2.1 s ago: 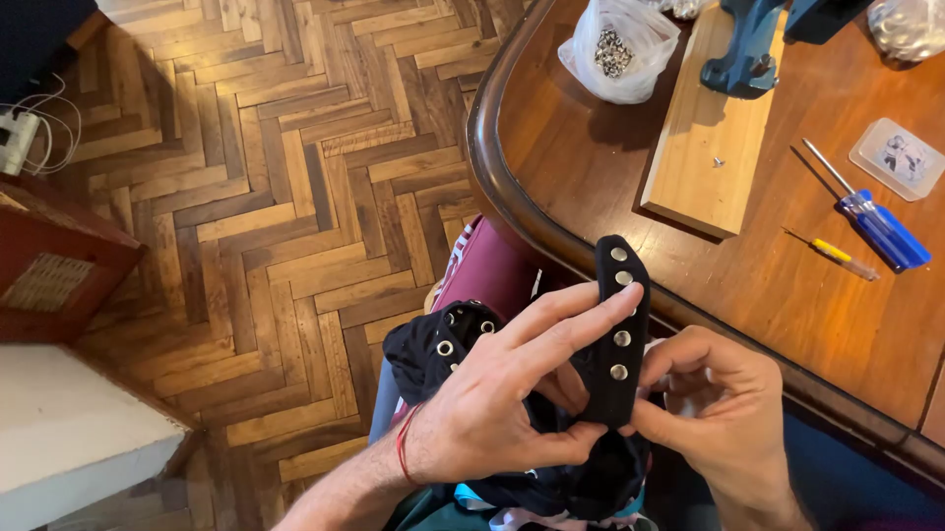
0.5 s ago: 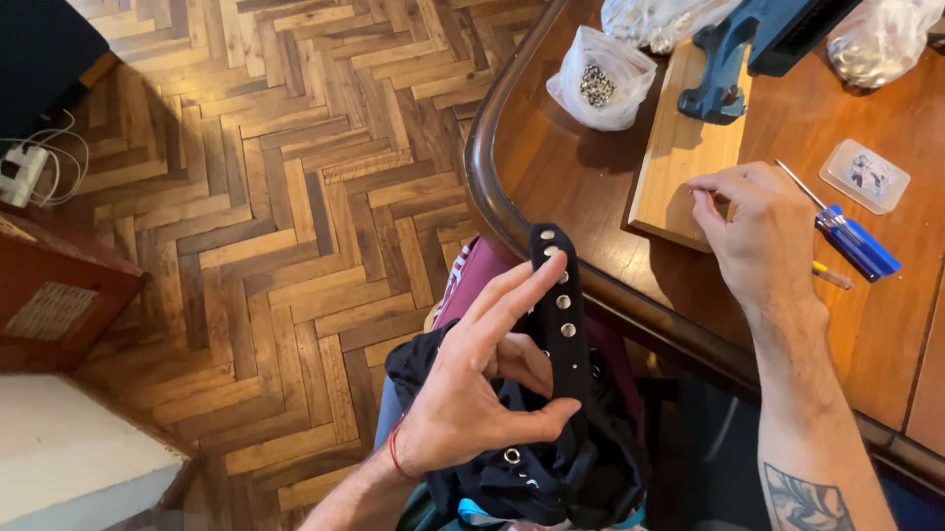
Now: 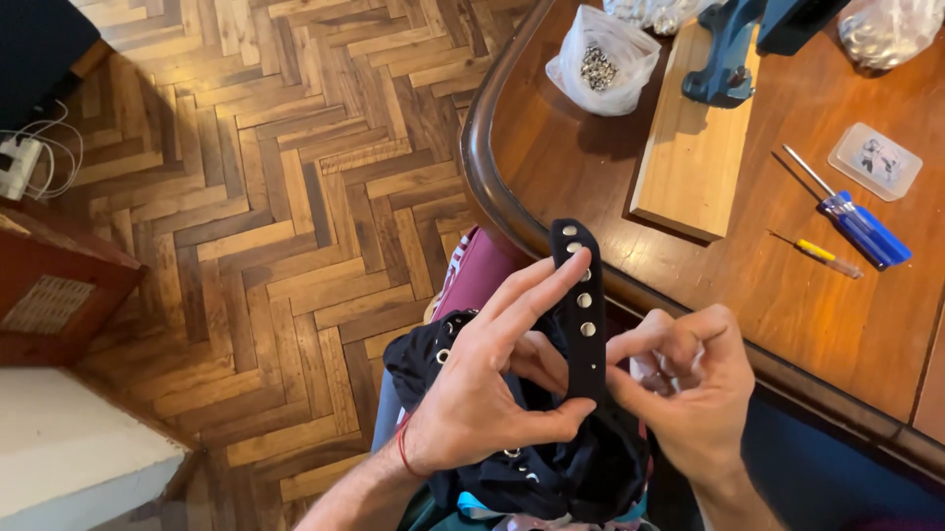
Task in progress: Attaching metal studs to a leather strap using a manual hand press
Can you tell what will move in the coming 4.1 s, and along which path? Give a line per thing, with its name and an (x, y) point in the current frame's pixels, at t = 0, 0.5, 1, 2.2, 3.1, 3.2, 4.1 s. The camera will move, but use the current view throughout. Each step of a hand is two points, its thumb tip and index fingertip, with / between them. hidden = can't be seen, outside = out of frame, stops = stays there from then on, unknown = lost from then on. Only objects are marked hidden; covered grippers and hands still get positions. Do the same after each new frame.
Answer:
black garment with studded strap: (588, 381) (582, 385) (584, 396) (584, 399) (593, 392) (592, 392) (549, 366)
small metal stud: (595, 367) (586, 372) (587, 388) (589, 392) (601, 386) (599, 386) (543, 332)
small metal stud: hidden hidden hidden hidden (600, 415) (599, 415) (546, 359)
left hand: (587, 409)/(582, 259) (576, 409)/(585, 267) (571, 412)/(593, 282) (575, 419)/(589, 283) (576, 418)/(585, 283) (577, 416)/(584, 285) (556, 393)/(510, 240)
right hand: (599, 367)/(683, 362) (604, 387)/(675, 380) (605, 410)/(667, 402) (601, 427)/(655, 391) (608, 401)/(649, 347) (602, 400)/(645, 350) (560, 396)/(562, 405)

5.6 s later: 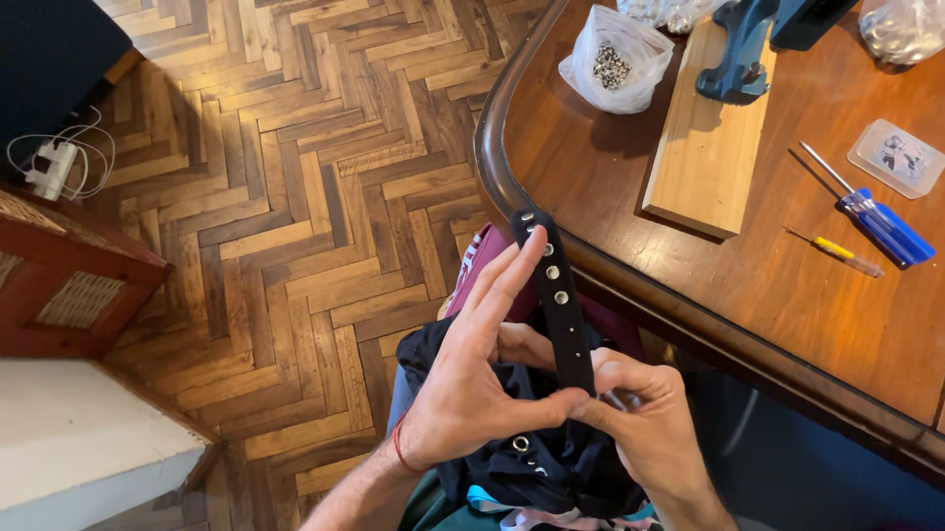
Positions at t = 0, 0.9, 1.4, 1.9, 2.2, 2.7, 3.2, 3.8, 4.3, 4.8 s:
black garment with studded strap: (574, 366) (564, 369) (550, 363) (552, 349) (566, 337) (566, 344) (569, 345) (576, 358) (581, 350) (575, 338)
yellow-handled seam ripper: (836, 249) (836, 249) (836, 249) (834, 247) (719, 442) (639, 417) (618, 409) (611, 411) (652, 434) (694, 395)
small metal stud: (571, 329) (564, 314) (548, 300) (553, 288) (566, 278) (568, 290) (575, 298) (586, 292) (585, 298) (577, 277)
small metal stud: (576, 354) (566, 341) (550, 330) (555, 314) (569, 304) (573, 315) (578, 322) (588, 318) (587, 326) (579, 304)
left hand: (583, 399)/(540, 234) (578, 406)/(527, 221) (560, 395)/(509, 201) (562, 379)/(512, 188) (577, 367)/(516, 186) (582, 375)/(513, 185) (584, 382)/(514, 197) (604, 397)/(553, 224) (601, 390)/(533, 189) (595, 377)/(531, 174)
right hand: (568, 405)/(585, 413) (559, 420)/(609, 382) (628, 394)/(671, 354) (832, 251)/(841, 251) (677, 443)/(703, 418) (625, 410)/(641, 397) (587, 403)/(615, 386) (574, 399)/(599, 392) (624, 427)/(630, 414) (693, 400)/(677, 378)

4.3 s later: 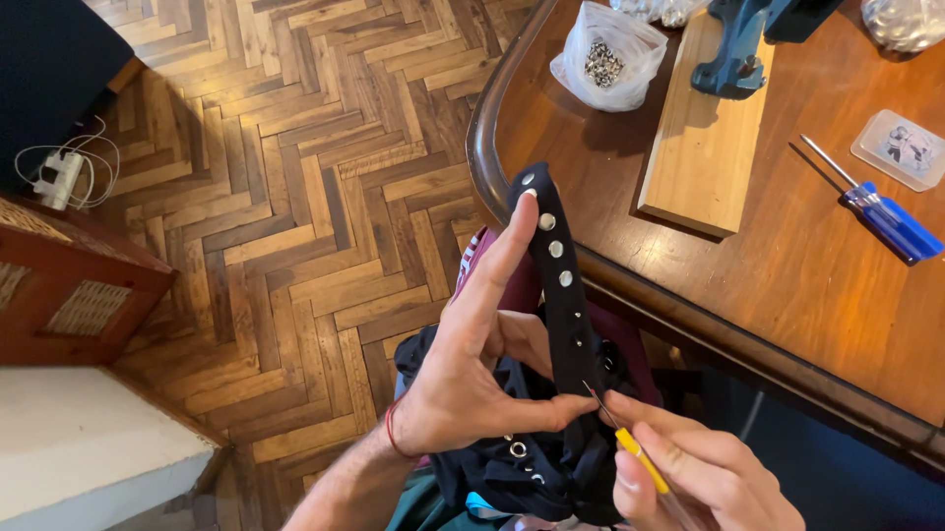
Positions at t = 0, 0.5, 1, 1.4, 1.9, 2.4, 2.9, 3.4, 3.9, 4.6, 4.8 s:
black garment with studded strap: (573, 367) (567, 354) (574, 365) (580, 367) (570, 375) (556, 364) (552, 354) stops
yellow-handled seam ripper: (642, 462) (689, 417) (700, 358) (695, 374) (683, 388) (662, 394) (658, 412) (621, 455) (603, 448) (596, 417) (591, 413)
small metal stud: (577, 313) (569, 291) (578, 307) (572, 318) (547, 328) (539, 312) (542, 289) (545, 275) (548, 278) (555, 298) (558, 300)
small metal stud: (579, 342) (571, 320) (580, 336) (576, 342) (558, 348) (545, 337) (549, 316) (553, 305) (555, 306) (559, 316) (562, 317)
left hand: (595, 408)/(523, 201) (589, 394)/(520, 185) (592, 406)/(538, 199) (576, 380)/(537, 229) (531, 341)/(552, 314) (557, 405)/(528, 284) (564, 395)/(528, 258) (571, 387)/(532, 237) (569, 386)/(531, 238) (561, 364)/(534, 266) (561, 358)/(538, 269)
right hand: (620, 446)/(626, 432) (691, 417)/(676, 393) (736, 356)/(668, 389) (582, 399)/(654, 394) (576, 410)/(652, 405) (568, 408)/(634, 415) (685, 442)/(645, 422) (614, 460)/(628, 476) (597, 454)/(602, 465) (584, 419)/(606, 455) (581, 413)/(594, 438)

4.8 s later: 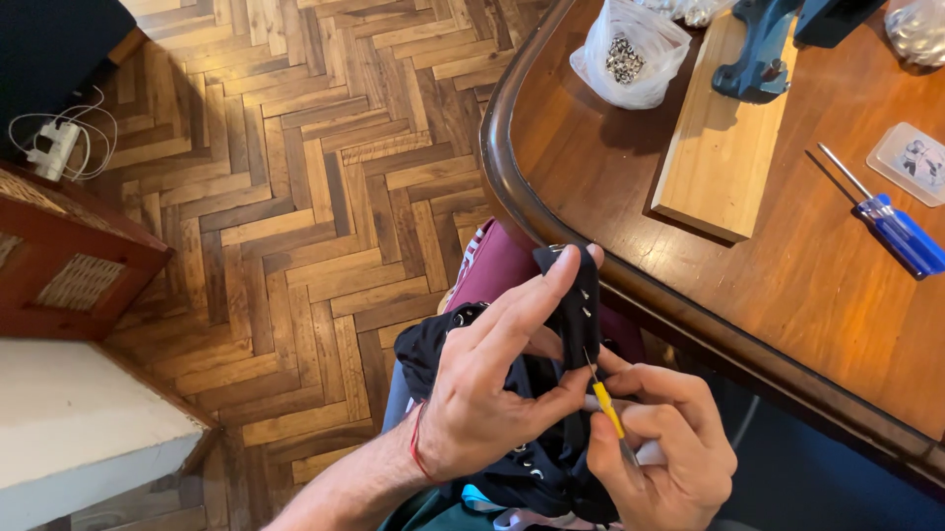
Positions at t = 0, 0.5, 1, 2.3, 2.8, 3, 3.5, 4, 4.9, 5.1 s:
black garment with studded strap: (579, 348) (582, 337) (565, 326) (455, 309) (449, 311) (451, 320) (479, 337) (553, 402) (565, 381) (563, 378)
yellow-handled seam ripper: (608, 410) (611, 403) (835, 286) hidden hidden hidden (843, 270) stops
small metal stud: (583, 294) (583, 279) (553, 249) (444, 263) (442, 264) (443, 268) (470, 271) (565, 331) (572, 310) (572, 310)
small metal stud: (586, 311) (589, 301) (561, 277) (451, 280) (448, 282) (448, 287) (475, 297) (564, 367) (568, 345) (565, 343)
left hand: (580, 353)/(567, 261) (585, 363)/(560, 236) (578, 363)/(535, 210) (473, 332)/(438, 228) (469, 341)/(428, 223) (468, 352)/(428, 226) (493, 381)/(457, 222) (548, 432)/(565, 282) (555, 412)/(570, 268) (554, 409)/(572, 269)
right hand: (597, 410)/(607, 436) (600, 402)/(609, 428) (848, 297)/(851, 282) outside outside outside (632, 36)/(644, 33) (568, 372)/(562, 376) (581, 347)/(577, 366) (584, 348)/(580, 376)

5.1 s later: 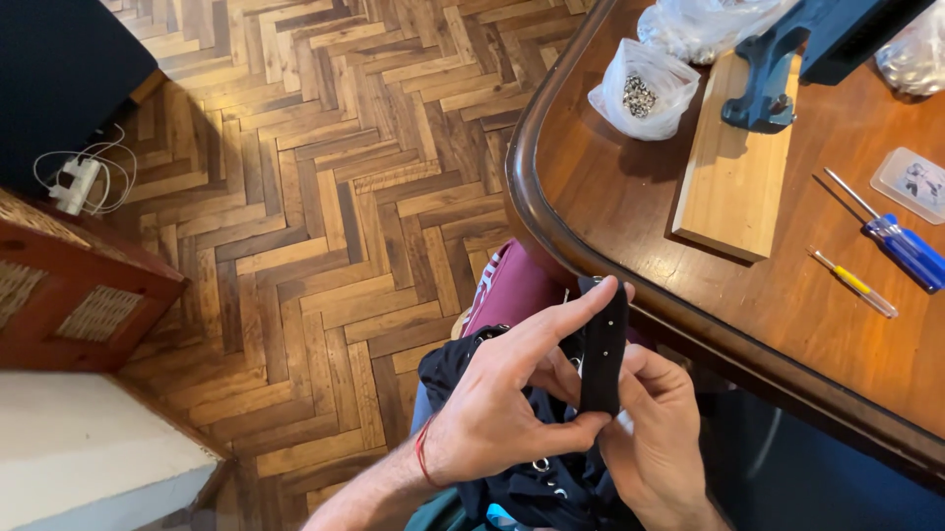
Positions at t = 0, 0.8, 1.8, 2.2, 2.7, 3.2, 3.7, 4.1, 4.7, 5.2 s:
black garment with studded strap: (600, 388) (598, 387) (605, 384) (606, 386) (604, 388) (606, 386) (613, 383) (565, 382) (472, 372) (468, 356)
small metal stud: (610, 322) (614, 322) (614, 318) (615, 321) (619, 325) (617, 320) (615, 320) (569, 321) (471, 321) (461, 295)
small metal stud: (605, 353) (608, 350) (613, 349) (614, 354) (616, 357) (615, 357) (622, 353) (569, 350) (476, 344) (468, 321)
small metal stud: hidden hidden hidden hidden hidden (614, 410) (629, 405) (569, 385) (476, 377) (471, 356)
left hand: (596, 415)/(610, 284) (600, 417)/(616, 282) (601, 416)/(616, 281) (603, 417)/(621, 284) (605, 418)/(623, 285) (602, 421)/(621, 284) (597, 417)/(616, 280) (569, 424)/(563, 282) (484, 415)/(470, 283) (474, 402)/(457, 257)
right hand: (615, 360)/(612, 387) (628, 362)/(622, 386) (619, 366)/(626, 404) (624, 382)/(615, 412) (616, 386)/(614, 410) (629, 394)/(614, 414) (635, 391)/(623, 398) (697, 128)/(685, 122) (708, 13)/outside outside

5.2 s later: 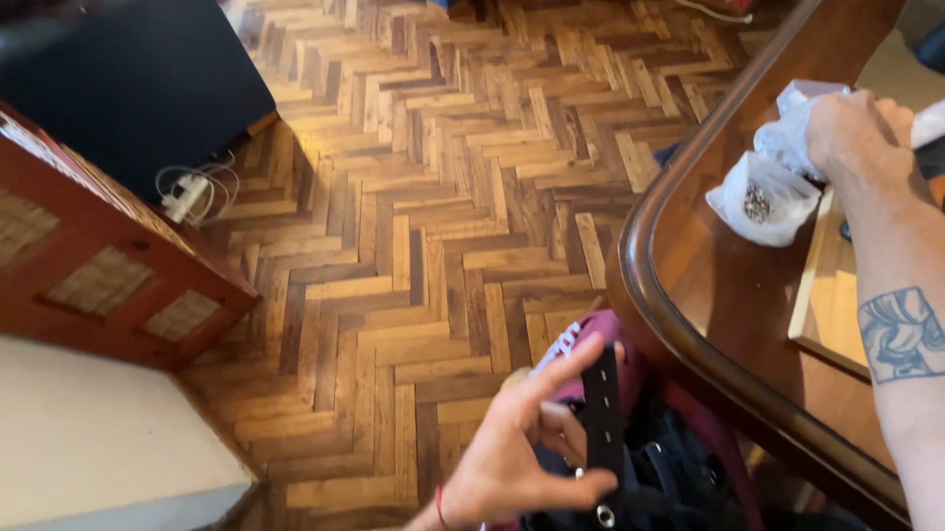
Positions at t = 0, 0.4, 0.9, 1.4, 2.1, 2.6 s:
black garment with studded strap: (605, 435) (634, 435) (674, 450) (737, 468) (741, 481) (743, 479)
small metal stud: (602, 375) (630, 363) (673, 375) (744, 398) (760, 411) (752, 406)
small metal stud: (607, 401) (634, 394) (675, 408) (745, 430) (760, 445) (756, 443)
small metal stud: (608, 437) (637, 432) (677, 448) (744, 470) (758, 490) (762, 485)
left hand: (610, 483)/(599, 338) (643, 486)/(625, 326) (681, 506)/(669, 334) (735, 513)/(742, 347) (746, 523)/(763, 366) (744, 527)/(752, 365)
right hand: (801, 120)/(845, 127) (840, 148)/(832, 154) (864, 90)/(864, 85) (734, 465)/(724, 459) (746, 511)/(739, 508) (749, 501)/(756, 522)

